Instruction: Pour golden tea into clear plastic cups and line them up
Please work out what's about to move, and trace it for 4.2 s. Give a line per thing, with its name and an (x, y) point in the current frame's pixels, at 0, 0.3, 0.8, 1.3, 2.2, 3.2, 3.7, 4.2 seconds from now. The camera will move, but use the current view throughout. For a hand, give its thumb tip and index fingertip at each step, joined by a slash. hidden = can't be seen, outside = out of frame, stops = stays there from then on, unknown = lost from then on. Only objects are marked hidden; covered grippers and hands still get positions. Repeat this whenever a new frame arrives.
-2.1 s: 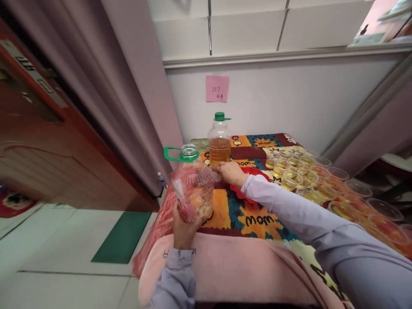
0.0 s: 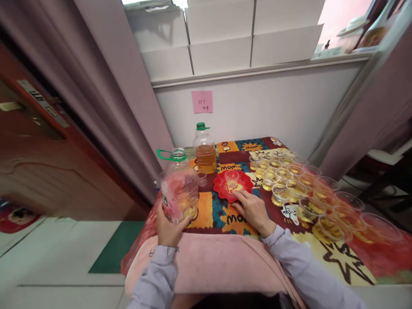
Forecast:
clear bottle with pink label: (180, 189) (188, 184) (188, 188) (185, 187) (190, 180) (189, 176) stops
left hand: (190, 214)/(165, 198) (190, 213)/(168, 190) (171, 208)/(154, 188) (151, 195)/(167, 189) (164, 181)/(169, 180) (167, 175)/(171, 174) stops
right hand: (235, 202)/(232, 198) (213, 193)/(220, 173) (209, 171)/(208, 169) (212, 169)/(207, 172) unknown

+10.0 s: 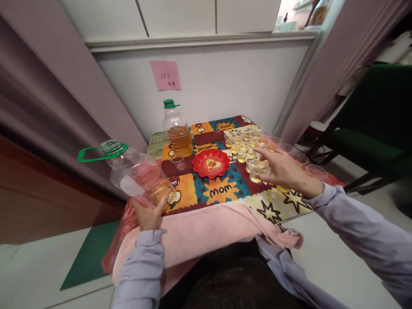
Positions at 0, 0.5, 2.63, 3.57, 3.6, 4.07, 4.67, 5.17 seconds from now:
clear bottle with pink label: (138, 176) (137, 177) hidden (161, 172) (157, 174) (157, 174) (159, 169) (160, 165)
clear plastic cup: (259, 167) (261, 176) stops
right hand: (254, 173)/(251, 149) (259, 178)/(258, 159) (216, 168)/(222, 158) (180, 151)/(180, 152) (180, 152)/(180, 153) (184, 152)/(184, 157) (188, 154)/(185, 158) (189, 153)/(186, 158)

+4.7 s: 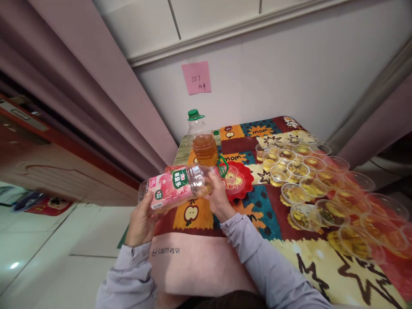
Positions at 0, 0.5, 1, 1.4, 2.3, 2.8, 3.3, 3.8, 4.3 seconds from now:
clear bottle with pink label: (179, 186) (180, 183) (179, 182) (178, 180) (178, 177) stops
left hand: (155, 189)/(159, 189) (157, 184)/(158, 185) (158, 180)/(158, 185) (157, 178)/(156, 183) (155, 175)/(155, 179) (153, 174)/(153, 179) stops
right hand: (209, 171)/(207, 173) (211, 170)/(208, 173) (213, 169)/(208, 173) (213, 167)/(207, 172) stops

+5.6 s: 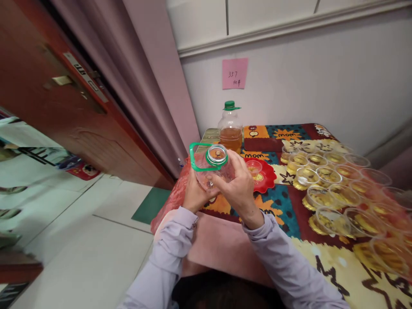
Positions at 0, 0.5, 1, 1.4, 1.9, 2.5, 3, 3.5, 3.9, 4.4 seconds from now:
clear bottle with pink label: (214, 170) (200, 161) (201, 163) (200, 159) stops
clear plastic cup: (255, 172) (255, 172) (255, 172) (250, 168) (270, 166) (296, 197) (298, 203) stops
left hand: (222, 184)/(206, 165) (211, 176)/(196, 162) (209, 190)/(186, 176) (211, 195)/(186, 181) (214, 197)/(191, 181) (218, 200)/(202, 182) (218, 203)/(214, 188) (241, 181)/(226, 144) (242, 154)/(249, 107) (242, 151)/(246, 110)
right hand: (209, 172)/(223, 150) (269, 201)/(268, 194) (264, 205)/(264, 199) (244, 171)/(255, 157) (265, 171)/(265, 157) (293, 206)/(290, 191) (286, 207)/(286, 188) (279, 183)/(308, 139) (305, 151)/(326, 98) (290, 145)/(300, 103)

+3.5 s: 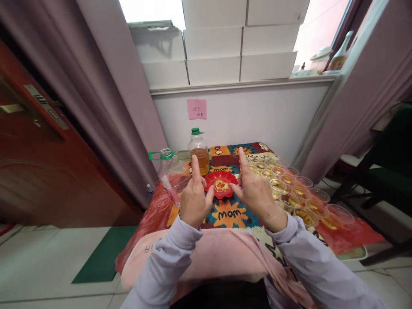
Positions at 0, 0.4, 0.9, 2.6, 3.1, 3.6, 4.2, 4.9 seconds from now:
clear bottle with pink label: (174, 176) (174, 176) (174, 176) hidden (206, 162) (215, 172) stops
clear plastic cup: (254, 200) (255, 200) (255, 200) (255, 200) (255, 200) (255, 200) (256, 201) (252, 179)
red scalloped plate: (221, 185) (221, 185) (221, 185) (221, 191) (223, 195) stops
left hand: (209, 186)/(194, 157) (207, 166)/(206, 134) (208, 164)/(206, 135) unknown
right hand: (235, 182)/(241, 150) (245, 158)/(244, 128) (237, 156)/(236, 130) (226, 206)/(223, 207) (228, 208)/(226, 206) (234, 210)/(231, 199) (255, 208)/(252, 187) (245, 184)/(252, 174)

